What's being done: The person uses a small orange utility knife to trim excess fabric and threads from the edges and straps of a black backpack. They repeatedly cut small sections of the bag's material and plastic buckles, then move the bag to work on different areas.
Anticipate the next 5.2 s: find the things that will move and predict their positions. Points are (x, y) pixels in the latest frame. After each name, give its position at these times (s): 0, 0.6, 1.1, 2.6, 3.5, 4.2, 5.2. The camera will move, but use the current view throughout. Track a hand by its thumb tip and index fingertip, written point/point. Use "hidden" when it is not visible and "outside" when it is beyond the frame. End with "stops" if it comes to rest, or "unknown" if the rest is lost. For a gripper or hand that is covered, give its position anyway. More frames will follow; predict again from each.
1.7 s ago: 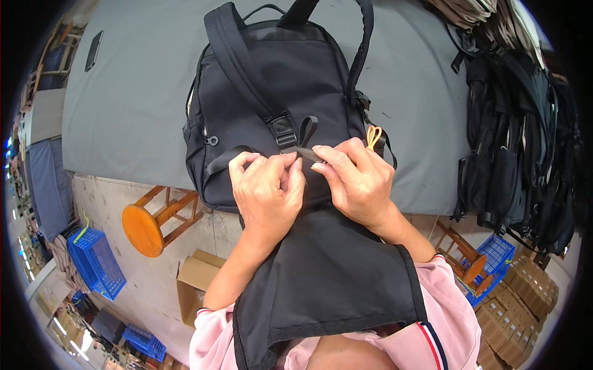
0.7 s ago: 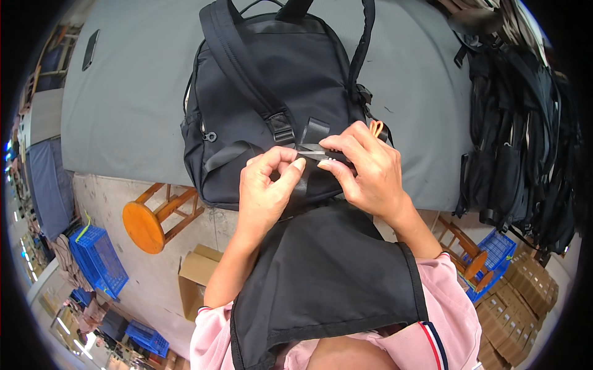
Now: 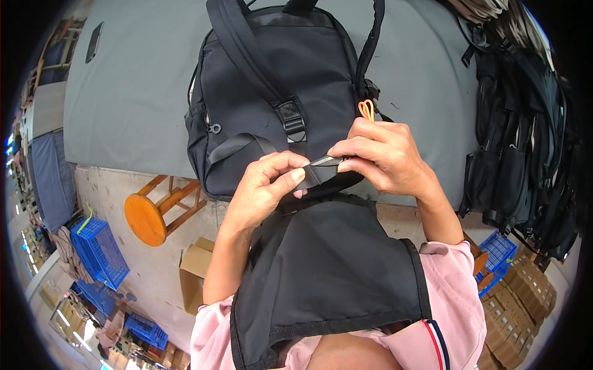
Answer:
black backpack: (275, 102) (275, 100) (260, 101) (245, 98) (258, 129) (260, 133) (257, 126)
thread snips with orange loop: (343, 158) (352, 145) (302, 185) (240, 187) (280, 220) (274, 228) (269, 220)
left hand: (305, 173)/(309, 170) (298, 154)/(305, 150) (197, 147)/(208, 140) (221, 148)/(216, 136) (265, 155)/(273, 155) (264, 163)/(272, 166) (261, 160)/(269, 161)
right hand: (345, 165)/(338, 151) (344, 153)/(344, 138) (290, 187)/(283, 174) (232, 190)/(242, 172) (257, 208)/(278, 202) (281, 239)/(279, 230) (273, 228)/(272, 218)

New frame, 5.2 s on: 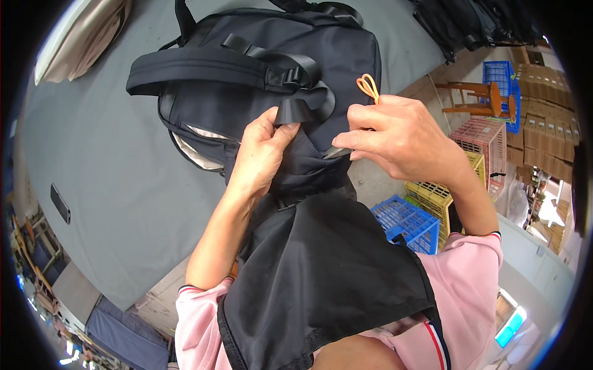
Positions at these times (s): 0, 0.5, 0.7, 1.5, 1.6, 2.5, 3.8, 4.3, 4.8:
black backpack: (273, 92) (270, 94) (269, 95) (264, 93) (257, 93) (241, 93) (237, 101) stops
thread snips with orange loop: (352, 148) (345, 142) (346, 149) (340, 160) (365, 149) (339, 98) (345, 106) (349, 104) (353, 107)
left hand: (298, 118)/(303, 117) (295, 120)/(302, 118) (294, 121)/(299, 119) (224, 161)/(245, 165) (198, 180)/(216, 178) (317, 68)/(309, 52) (303, 72)/(302, 81) (307, 74)/(303, 80) (310, 73)/(307, 80)
right hand: (360, 153)/(354, 142) (354, 149)/(348, 137) (355, 154)/(347, 142) (335, 170)/(327, 151) (347, 154)/(349, 129) (318, 100)/(323, 85) (346, 115)/(345, 97) (357, 105)/(348, 96) (355, 110)/(356, 107)

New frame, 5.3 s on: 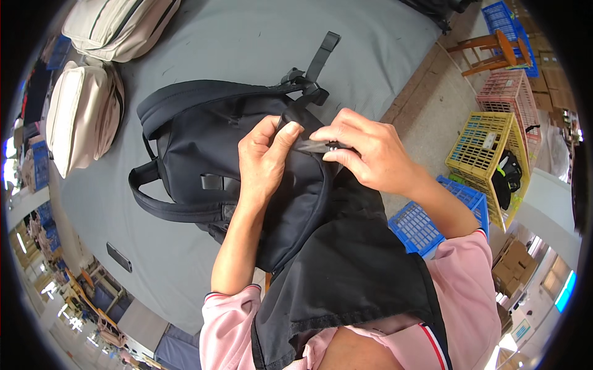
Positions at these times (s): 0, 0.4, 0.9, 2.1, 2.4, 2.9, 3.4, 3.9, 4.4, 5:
black backpack: (245, 171) (244, 171) (243, 171) (247, 167) (236, 168) (224, 189) (217, 194) (213, 196) (212, 205) (201, 221)
thread snips with orange loop: (328, 146) (336, 144) (337, 143) (341, 139) (328, 185) (319, 199) (335, 200) (295, 151) (323, 162) (303, 173)
left hand: (297, 124)/(298, 129) (296, 122)/(299, 128) (299, 124)/(301, 127) (295, 120)/(300, 123) (233, 143)/(247, 148) (228, 171)/(238, 188) (228, 194)/(243, 198) (266, 182)/(274, 185) (298, 201)/(289, 180) (302, 211)/(262, 203)
right hand: (328, 154)/(324, 138) (344, 148)/(336, 138) (345, 145)/(335, 140) (344, 144)/(332, 130) (306, 196)/(307, 191) (299, 208)/(304, 202) (309, 200)/(300, 193) (281, 166)/(276, 164) (300, 175)/(297, 171) (275, 185)/(260, 167)

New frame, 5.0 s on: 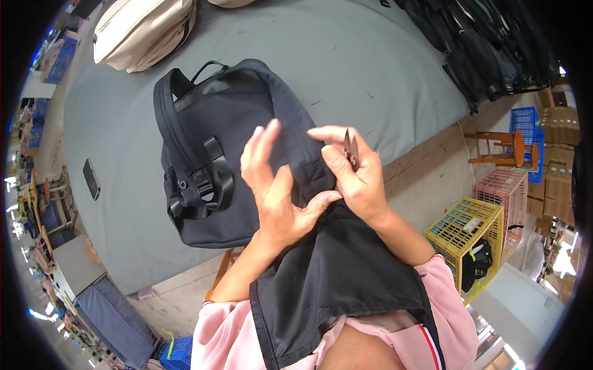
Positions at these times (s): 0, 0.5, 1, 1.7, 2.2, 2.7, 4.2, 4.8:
black backpack: (236, 153) (228, 154) (224, 156) (228, 152) (240, 157) stops
thread snips with orange loop: (351, 152) (354, 158) (331, 154) (359, 128) (336, 127) (339, 147) (351, 177) (348, 180)
left hand: (331, 186)/(302, 164) (313, 170)/(302, 149) (318, 178)/(305, 150) (254, 165)/(274, 151) (296, 178)/(329, 180) (311, 197)/(311, 177) (319, 195)/(315, 179) (324, 194)/(313, 176)
right hand: (324, 151)/(318, 133) (341, 168)/(343, 142) (336, 159)/(327, 141) (351, 136)/(349, 123) (311, 143)/(321, 123) (323, 151)/(326, 135) (350, 181)/(348, 162) (350, 186)/(348, 163)

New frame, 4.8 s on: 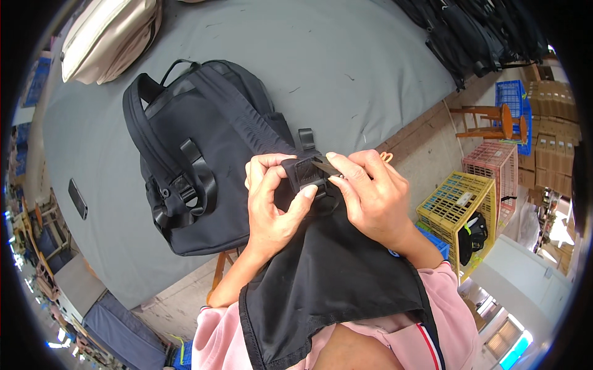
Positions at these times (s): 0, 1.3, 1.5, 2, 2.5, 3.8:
thread snips with orange loop: (337, 173) (334, 176) (339, 174) (334, 177) (341, 175) (320, 163)
right hand: (339, 178)/(335, 155) (339, 180)/(326, 162) (340, 179)/(333, 158) (339, 182)/(327, 163) (333, 178)/(334, 159) (306, 167)/(305, 168)

